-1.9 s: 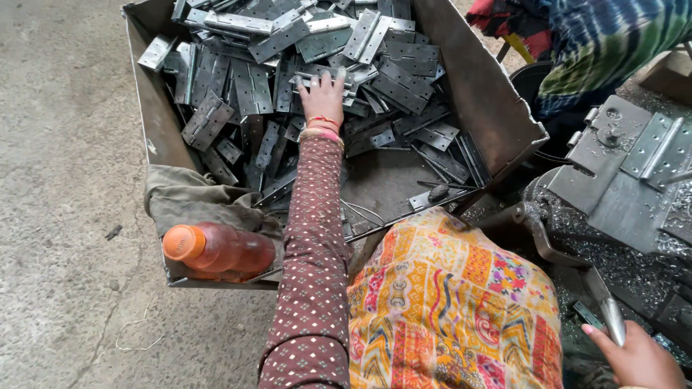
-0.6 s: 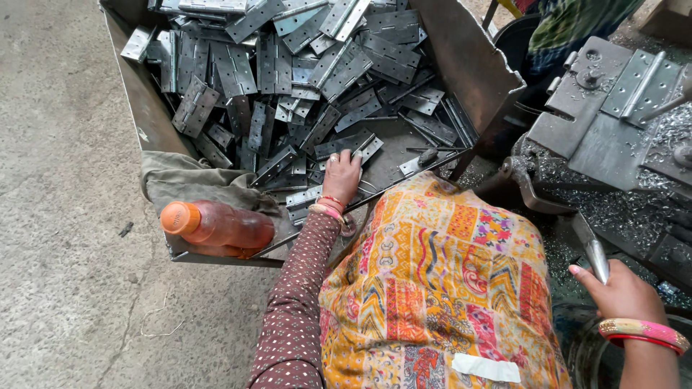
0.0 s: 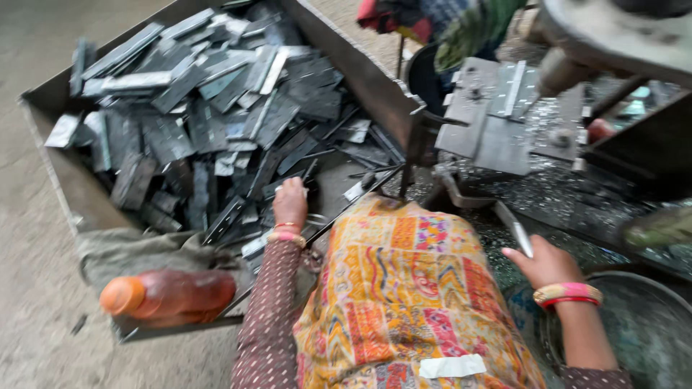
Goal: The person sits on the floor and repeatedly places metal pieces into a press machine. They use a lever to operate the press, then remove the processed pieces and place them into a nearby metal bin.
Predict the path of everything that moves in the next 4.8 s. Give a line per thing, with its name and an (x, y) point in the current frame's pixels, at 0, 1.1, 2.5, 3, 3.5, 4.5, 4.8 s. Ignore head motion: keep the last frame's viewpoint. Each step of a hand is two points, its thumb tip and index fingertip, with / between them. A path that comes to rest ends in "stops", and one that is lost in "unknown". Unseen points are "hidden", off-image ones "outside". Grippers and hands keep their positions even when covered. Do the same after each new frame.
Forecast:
metal press lever: (506, 216) (498, 211) (488, 228) (493, 221) (497, 213) (512, 228) (512, 228)
steel hinge: (290, 188) (501, 143) (506, 124) (507, 107) (511, 99) (523, 175) (485, 143)
left hand: (302, 187)/(302, 186) (493, 167)/(491, 156) (493, 153)/(489, 140) (494, 138)/(493, 131) (492, 128)/(489, 127) (516, 185)/(515, 178) (511, 147)/(509, 139)
right hand: (508, 251)/(531, 255) (497, 242)/(521, 242) (490, 260)/(506, 261) (488, 251)/(506, 248) (491, 249)/(513, 247) (536, 221)/(566, 216) (530, 223)/(555, 217)

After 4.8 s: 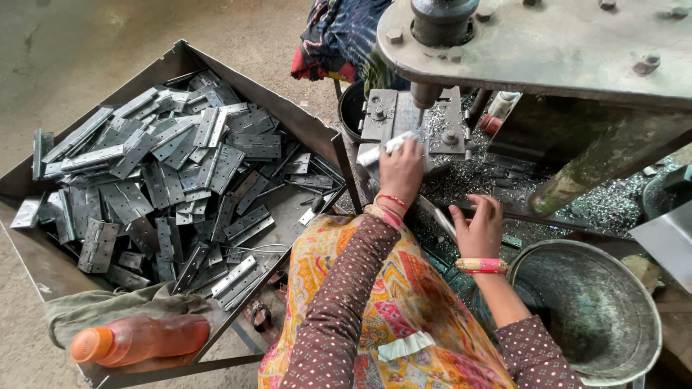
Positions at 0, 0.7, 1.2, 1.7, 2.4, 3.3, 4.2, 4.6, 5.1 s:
steel hinge: (391, 148) (414, 139) (411, 127) (407, 129) (410, 117) (414, 103) stops
steel hinge: (250, 226) (250, 226) (250, 226) (250, 226) (250, 226) (250, 226) (258, 209) (329, 108) (393, 150)
left hand: (418, 148)/(415, 141) (409, 165)/(408, 150) (409, 152)/(407, 143) (408, 152)/(403, 142) (411, 143)/(408, 137) (388, 165)/(391, 152) (263, 213)/(260, 213) (336, 140)/(331, 124) (401, 166)/(379, 148)
right hand: (451, 209)/(471, 199) (437, 249)/(454, 230) (437, 241)/(457, 227) (437, 239)/(455, 228) (433, 249)/(452, 243) (442, 244)/(463, 238) (450, 239)/(473, 239) (445, 239)/(467, 238) (439, 237)/(462, 231)

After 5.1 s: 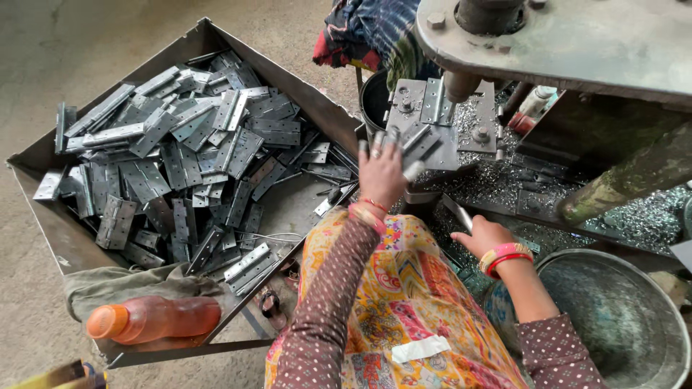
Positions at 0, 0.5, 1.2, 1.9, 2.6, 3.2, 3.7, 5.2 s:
metal press lever: (453, 209) (452, 209) (450, 224) (452, 216) (452, 209) (456, 207) (457, 207) (457, 197)
steel hinge: (414, 144) (434, 137) (431, 122) (437, 106) (438, 111) (440, 143) (428, 136) (444, 106)
left hand: (420, 161)/(399, 141) (430, 161)/(428, 148) (429, 147)/(424, 135) (433, 148)/(432, 141) (433, 142)/(431, 138) (444, 158)/(443, 154) (440, 161)/(421, 143) (438, 136)/(435, 126)
right hand: (454, 235)/(478, 230) (453, 238)/(475, 234) (450, 247)/(469, 248) (452, 252)/(472, 251) (460, 226)/(478, 227) (476, 204)/(492, 201) (474, 208)/(482, 211) (459, 232)/(481, 227)

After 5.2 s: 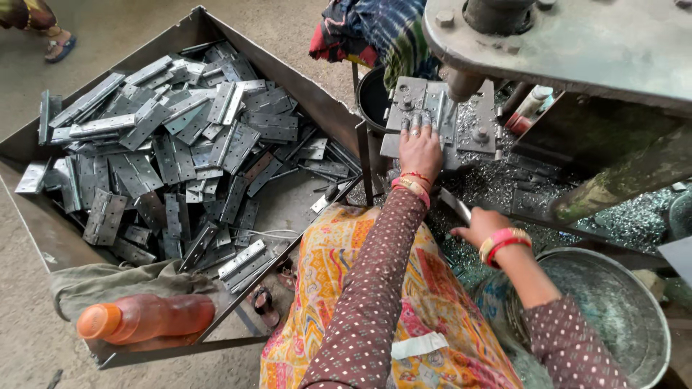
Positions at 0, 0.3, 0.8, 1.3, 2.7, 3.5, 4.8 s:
metal press lever: (452, 202) (444, 224) (445, 228) (451, 229) (465, 209) stops
steel hinge: (440, 112) (430, 113) (435, 119) (440, 105) (438, 98) stops
steel hinge: hidden hidden hidden hidden (238, 141) (254, 158) (289, 177)
left hand: (434, 142)/(431, 132) (434, 148)/(429, 137) (432, 156)/(430, 149) (430, 136)/(429, 130) (244, 152)/(237, 134) (275, 170)/(243, 152) (288, 181)/(278, 169)
right hand: (453, 237)/(475, 232) (450, 254)/(466, 249) (447, 258)/(463, 254) (451, 255)/(466, 255) (472, 243)/(495, 247) (470, 243)/(493, 249) (463, 240)/(487, 248)

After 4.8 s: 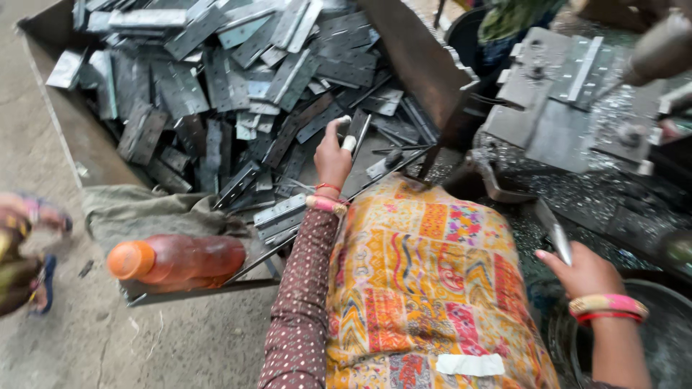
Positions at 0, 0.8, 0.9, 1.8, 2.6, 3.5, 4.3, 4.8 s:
metal press lever: (546, 219) (528, 223) (527, 219) (520, 221) (526, 209) (520, 223) (541, 226) (544, 222)
steel hinge: (355, 132) (547, 145) (549, 129) (552, 116) (549, 104) (560, 75) (528, 117) (501, 115)
left hand: (352, 137)/(345, 120) (558, 180)/(541, 159) (555, 166)/(536, 156) (529, 159)/(532, 146) (543, 138)/(537, 127) (539, 115)/(537, 111) (557, 171)/(549, 171) (517, 148)/(493, 123)
right hand: (539, 252)/(564, 266) (516, 251)/(542, 256) (515, 252)/(542, 257) (507, 255)/(524, 259) (516, 240)/(541, 244) (506, 253)/(524, 257) (569, 221)/(595, 222) (568, 223)/(584, 225)

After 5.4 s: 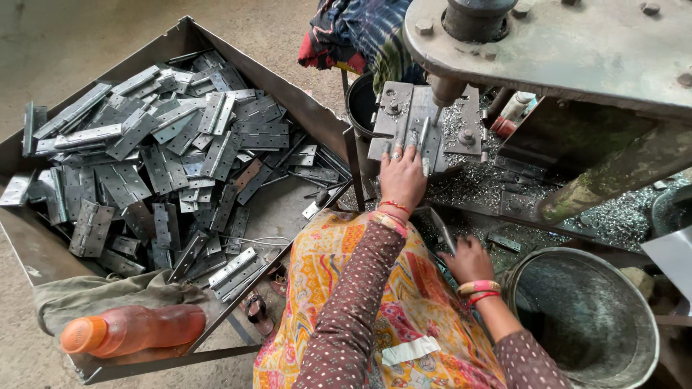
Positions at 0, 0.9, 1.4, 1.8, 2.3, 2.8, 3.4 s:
metal press lever: (439, 226) (442, 211) (441, 220) (442, 220) (455, 207) (455, 202) (448, 204)
steel hinge: (422, 138) (421, 123) (426, 116) (424, 98) stops
steel hinge: (221, 155) (221, 155) (221, 155) (221, 155) (221, 155) (226, 147) (337, 185)
left hand: (417, 163)/(416, 152) (420, 152)/(417, 146) (421, 152)/(420, 142) (418, 133)/(420, 134) (270, 160)/(258, 140) (226, 165)/(223, 158) (304, 172)/(304, 168)
right hand: (439, 245)/(460, 234) (444, 238)/(464, 231) (441, 245)/(460, 238) (443, 246)/(459, 244) (458, 235)/(484, 236) (461, 235)/(489, 238) (450, 230)/(475, 230)

